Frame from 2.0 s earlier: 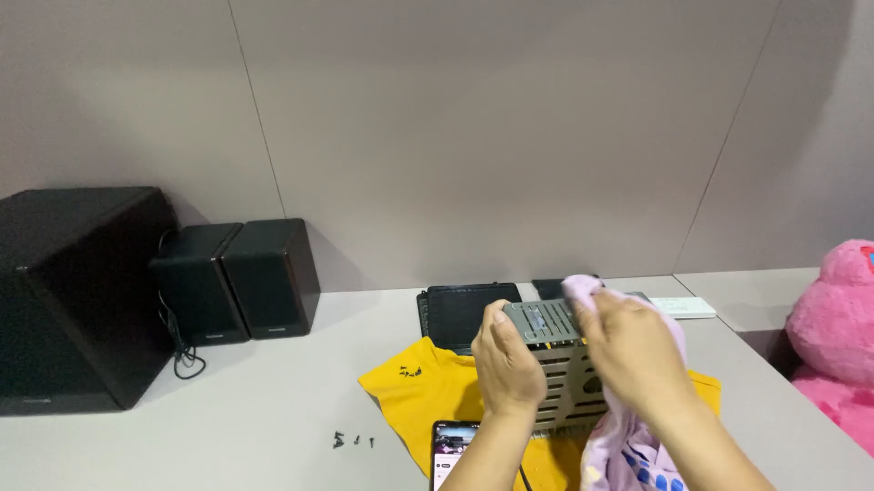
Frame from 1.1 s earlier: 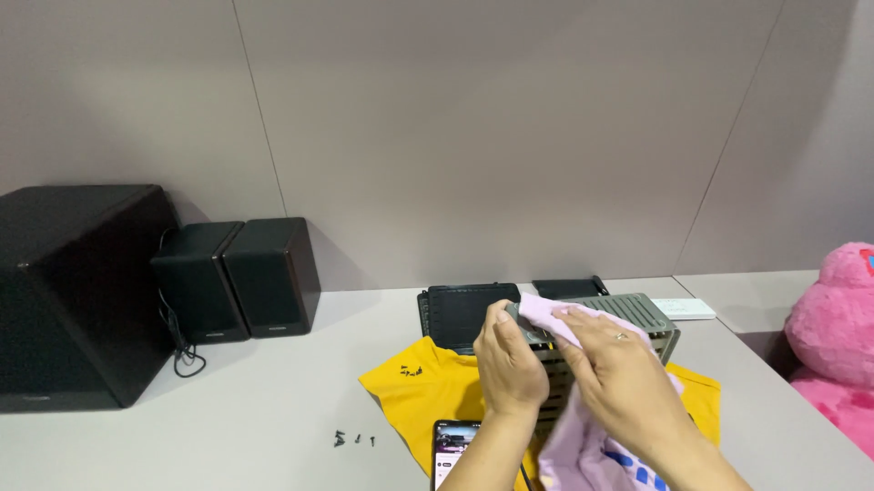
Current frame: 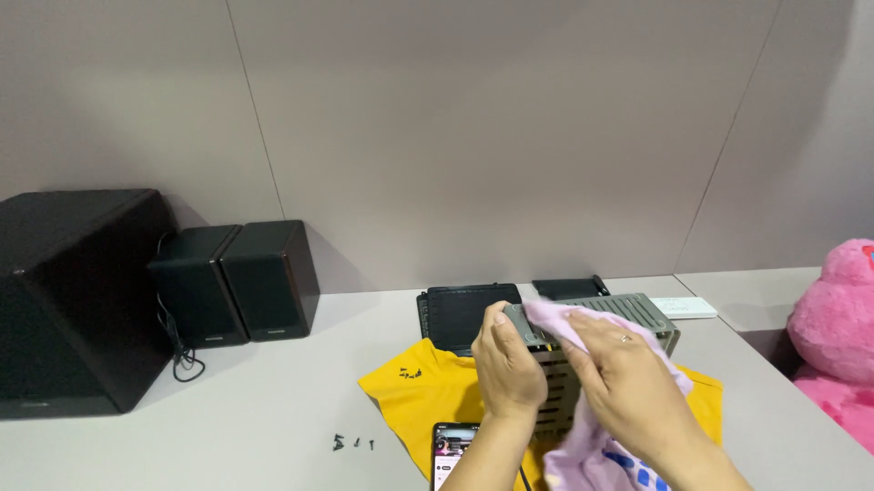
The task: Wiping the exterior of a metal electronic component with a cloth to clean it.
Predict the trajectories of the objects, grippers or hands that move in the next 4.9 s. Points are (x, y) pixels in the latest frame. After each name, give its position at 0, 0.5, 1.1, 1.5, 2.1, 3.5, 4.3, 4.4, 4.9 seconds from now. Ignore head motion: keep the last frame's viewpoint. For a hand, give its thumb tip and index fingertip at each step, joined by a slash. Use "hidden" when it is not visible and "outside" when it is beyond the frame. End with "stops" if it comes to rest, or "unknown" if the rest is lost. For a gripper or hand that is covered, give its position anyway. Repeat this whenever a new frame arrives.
lilac cloth with blue print: (584, 406) (636, 390) (606, 398) (571, 407) (569, 404) (593, 315) (619, 301) (590, 314) (608, 310)
grey slotted metal electronic component: (584, 361) (584, 362) (582, 362) (584, 361) (582, 362) (582, 344) (575, 344) (582, 343) (583, 341)
right hand: (565, 345)/(554, 316) (633, 289)/(635, 324) (611, 310)/(595, 291) (562, 331)/(571, 310) (563, 325)/(567, 310) (532, 335)/(524, 305) (555, 287)/(554, 287) (537, 341)/(531, 311) (545, 318)/(542, 303)

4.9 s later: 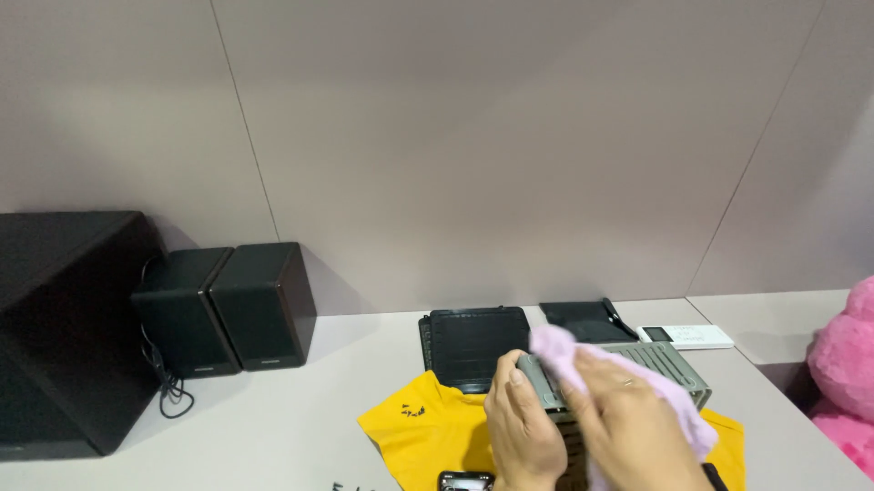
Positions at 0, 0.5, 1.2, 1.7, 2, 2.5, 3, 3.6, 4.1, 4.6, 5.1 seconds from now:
lilac cloth with blue print: (635, 371) (620, 345) (617, 375) (634, 375) (627, 372) (653, 358) (636, 349) (648, 351) (604, 388) (630, 353) (600, 367)
right hand: (565, 380)/(560, 354) (608, 353)/(606, 322) (565, 406)/(555, 367) (574, 390)/(563, 360) (572, 400)/(552, 362) (594, 362)/(586, 334) (636, 376)/(638, 354) (647, 375)/(649, 354) (556, 426)/(556, 378) (628, 361)/(623, 336) (586, 384)/(555, 346)

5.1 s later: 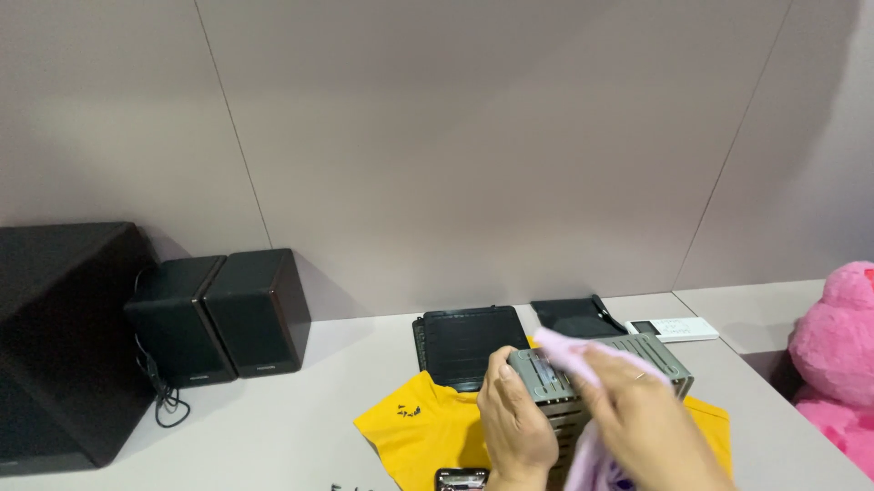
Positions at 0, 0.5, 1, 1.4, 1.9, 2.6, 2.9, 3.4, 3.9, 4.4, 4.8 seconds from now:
lilac cloth with blue print: (587, 357) (617, 368) (641, 357) (581, 365) (590, 365) (615, 346) (616, 340) (584, 355) (618, 364) (606, 345) (575, 374)
right hand: (575, 374)/(544, 339) (560, 400)/(552, 359) (571, 347)/(567, 359) (565, 386)/(544, 354) (576, 411)/(568, 366) (609, 355)/(595, 317) (618, 353)/(596, 313) (581, 361)/(547, 326) (573, 393)/(551, 354) (597, 361)/(583, 326) (587, 403)/(576, 364)

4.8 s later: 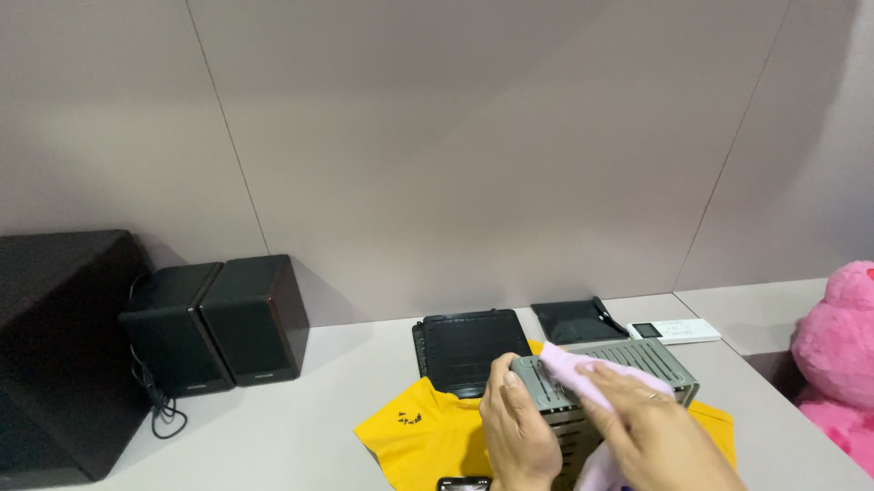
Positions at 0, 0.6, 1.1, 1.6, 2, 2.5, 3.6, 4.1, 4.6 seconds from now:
lilac cloth with blue print: (580, 378) (587, 373) (624, 366) (609, 347) (626, 366) (615, 338) (622, 343) (612, 357) (576, 369)
right hand: (593, 407)/(582, 367) (538, 402)/(520, 360) (554, 367)/(554, 343) (609, 354)/(585, 322) (559, 360)/(552, 345) (598, 351)/(598, 335) (617, 368)/(618, 356) (609, 363)/(581, 330) (566, 412)/(560, 372)

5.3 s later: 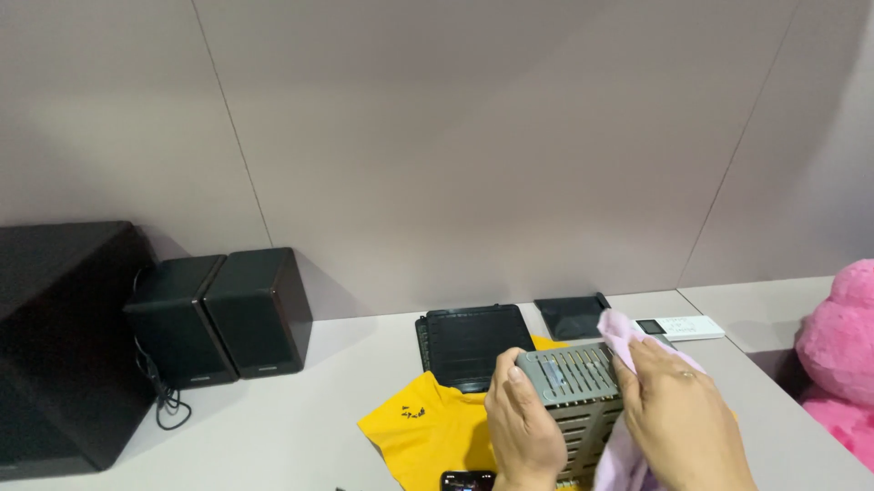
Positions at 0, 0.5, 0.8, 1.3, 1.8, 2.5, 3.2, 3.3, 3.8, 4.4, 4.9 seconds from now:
lilac cloth with blue print: (623, 341) (590, 380) (593, 374) (609, 346) (580, 357) (616, 350) (585, 372) (647, 350) (571, 375) (586, 376) (621, 347)
left hand: (510, 372)/(529, 357) (539, 379)/(512, 356) (509, 380)/(517, 354) stops
right hand: (620, 365)/(621, 345) (545, 415)/(544, 373) (547, 406)/(535, 356) (601, 352)/(585, 317) (572, 371)/(563, 341) (610, 368)/(615, 365) (599, 404)/(591, 363) (650, 361)/(640, 326) (580, 403)/(569, 367) (536, 408)/(539, 366) (613, 349)/(597, 323)

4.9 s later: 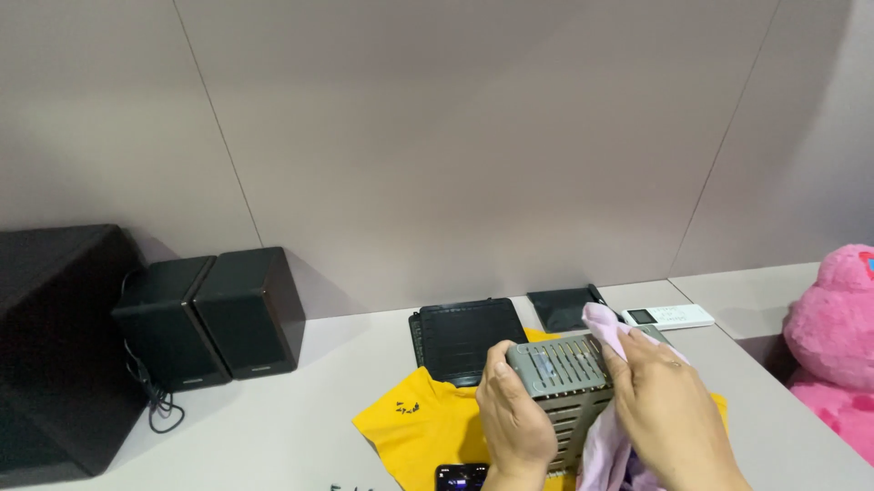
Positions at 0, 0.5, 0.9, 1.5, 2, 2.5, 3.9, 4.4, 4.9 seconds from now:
lilac cloth with blue print: (612, 338) (564, 379) (623, 430) (612, 425) (575, 353) (617, 338) (571, 345) (584, 362) (551, 363)
right hand: (604, 341)/(588, 315) (574, 406)/(562, 363) (623, 349)/(595, 318) (619, 360)/(616, 329) (554, 410)/(545, 360) (613, 361)/(623, 338) (575, 355)/(541, 314) (512, 374)/(509, 341) (553, 379)/(528, 339)

